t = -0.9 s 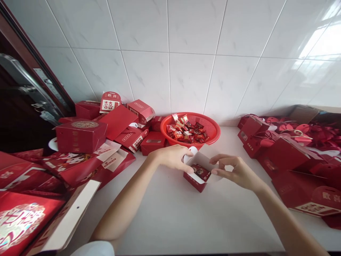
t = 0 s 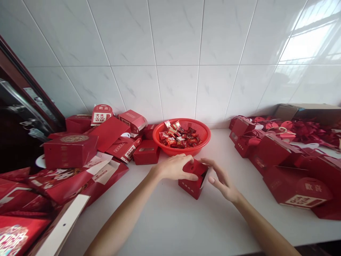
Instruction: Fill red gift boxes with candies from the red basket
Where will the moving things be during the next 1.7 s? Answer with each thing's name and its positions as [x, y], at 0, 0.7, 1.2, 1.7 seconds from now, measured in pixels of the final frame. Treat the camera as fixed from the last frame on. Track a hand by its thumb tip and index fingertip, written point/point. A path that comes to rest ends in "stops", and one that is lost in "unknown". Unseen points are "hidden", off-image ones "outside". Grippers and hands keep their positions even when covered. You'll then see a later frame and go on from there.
small red gift box: [193, 178] [204, 176] [217, 160] [241, 169]
left hand: [196, 175]/[192, 168] [209, 169]/[201, 165] [200, 167]/[198, 157] [202, 171]/[204, 167]
right hand: [206, 176]/[200, 161] [208, 170]/[205, 155] [216, 159]/[219, 150] [239, 171]/[249, 158]

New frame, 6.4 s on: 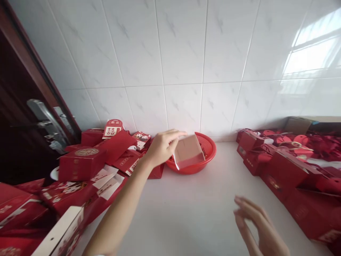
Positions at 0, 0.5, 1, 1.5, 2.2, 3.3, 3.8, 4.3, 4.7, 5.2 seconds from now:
red gift box with arched flaps: [188, 151] [206, 190] [196, 182] [193, 193] [189, 193] stops
left hand: [179, 136]/[188, 136] [195, 170]/[209, 164] [190, 165]/[195, 163] [179, 200]/[188, 173] [173, 195]/[180, 176] unknown
right hand: [238, 216]/[233, 202] [204, 179]/[210, 159] [204, 184]/[201, 173] [205, 192]/[200, 170] [202, 180]/[197, 169] [193, 144]/[194, 145] [194, 144]/[194, 145] [194, 144]/[194, 144] [190, 144]/[188, 141] [194, 146]/[192, 142]

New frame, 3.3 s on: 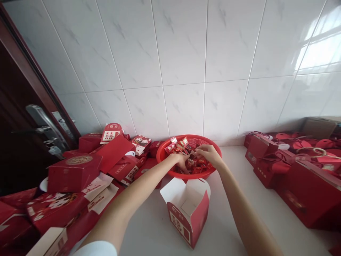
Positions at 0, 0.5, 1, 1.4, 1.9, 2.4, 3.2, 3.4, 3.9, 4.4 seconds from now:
handful of wrapped candies: [194, 154] [197, 152] [196, 153] [192, 148] [196, 150] [196, 150] [195, 151] [195, 151] [202, 146] [205, 145]
right hand: [195, 150]/[196, 152] [196, 151]/[196, 152] [195, 150]/[196, 151] [191, 151]/[190, 147] [196, 153]/[194, 148] [195, 148]/[196, 147] [192, 151]/[195, 155] [192, 151]/[197, 153] [201, 144]/[202, 145] [202, 140]/[203, 144]

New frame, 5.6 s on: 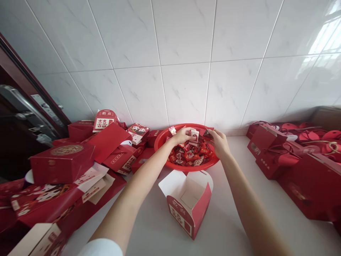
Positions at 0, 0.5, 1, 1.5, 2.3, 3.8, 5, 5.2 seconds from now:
white and red candy packet: [194, 137] [195, 138] [190, 133] [196, 128] [196, 127] [190, 133] hidden hidden
left hand: [197, 140]/[197, 133] [198, 137]/[197, 133] [186, 133]/[189, 127] [197, 131]/[197, 126] [198, 132]/[198, 128] [189, 132]/[191, 131] [195, 152]/[195, 151] [197, 147]/[199, 146]

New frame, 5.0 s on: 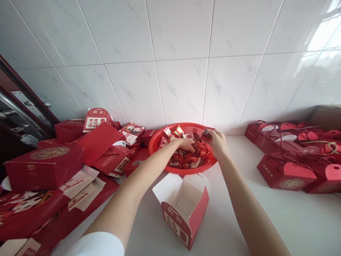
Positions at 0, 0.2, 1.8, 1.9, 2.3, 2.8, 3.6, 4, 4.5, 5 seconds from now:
right hand: [206, 129]/[206, 131] [206, 129]/[206, 131] [205, 128]/[203, 131] [205, 128]/[203, 131] [205, 129]/[203, 131] [204, 128]/[202, 132] [202, 129]/[201, 132] [201, 128]/[200, 130] [199, 131]/[200, 131] [201, 129]/[202, 131]

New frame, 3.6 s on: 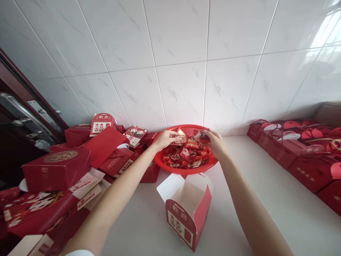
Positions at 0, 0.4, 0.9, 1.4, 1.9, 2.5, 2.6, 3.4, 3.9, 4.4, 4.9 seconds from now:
red gift box with arched flaps: [187, 211] [187, 211] [187, 211] [187, 211] [187, 211] [187, 211] [187, 211] [187, 211] [185, 222] [189, 214] [189, 212]
handful of wrapped candies: [205, 137] [203, 135] [202, 135] [204, 134] [204, 135] [203, 135] [202, 135] [203, 138] [189, 183] [185, 191] [182, 179]
red wrapped candy: hidden hidden hidden hidden hidden hidden hidden [187, 178] [180, 234] hidden hidden
left hand: [183, 140]/[182, 137] [195, 131]/[197, 126] [194, 135]/[199, 128] [176, 159]/[179, 155] [186, 137]/[186, 137] [182, 153]/[184, 152] [181, 158]/[179, 159] [188, 170]/[191, 163] [172, 239]/[182, 194] [170, 222]/[187, 189] [171, 215]/[191, 179]
right hand: [202, 130]/[201, 133] [201, 129]/[200, 131] [199, 133]/[200, 132] [201, 130]/[202, 132] [200, 130]/[201, 131] [196, 134]/[197, 134] [197, 133]/[197, 134] [200, 133]/[201, 135] [180, 194]/[188, 187] [182, 202]/[176, 198] [163, 183]/[176, 182]

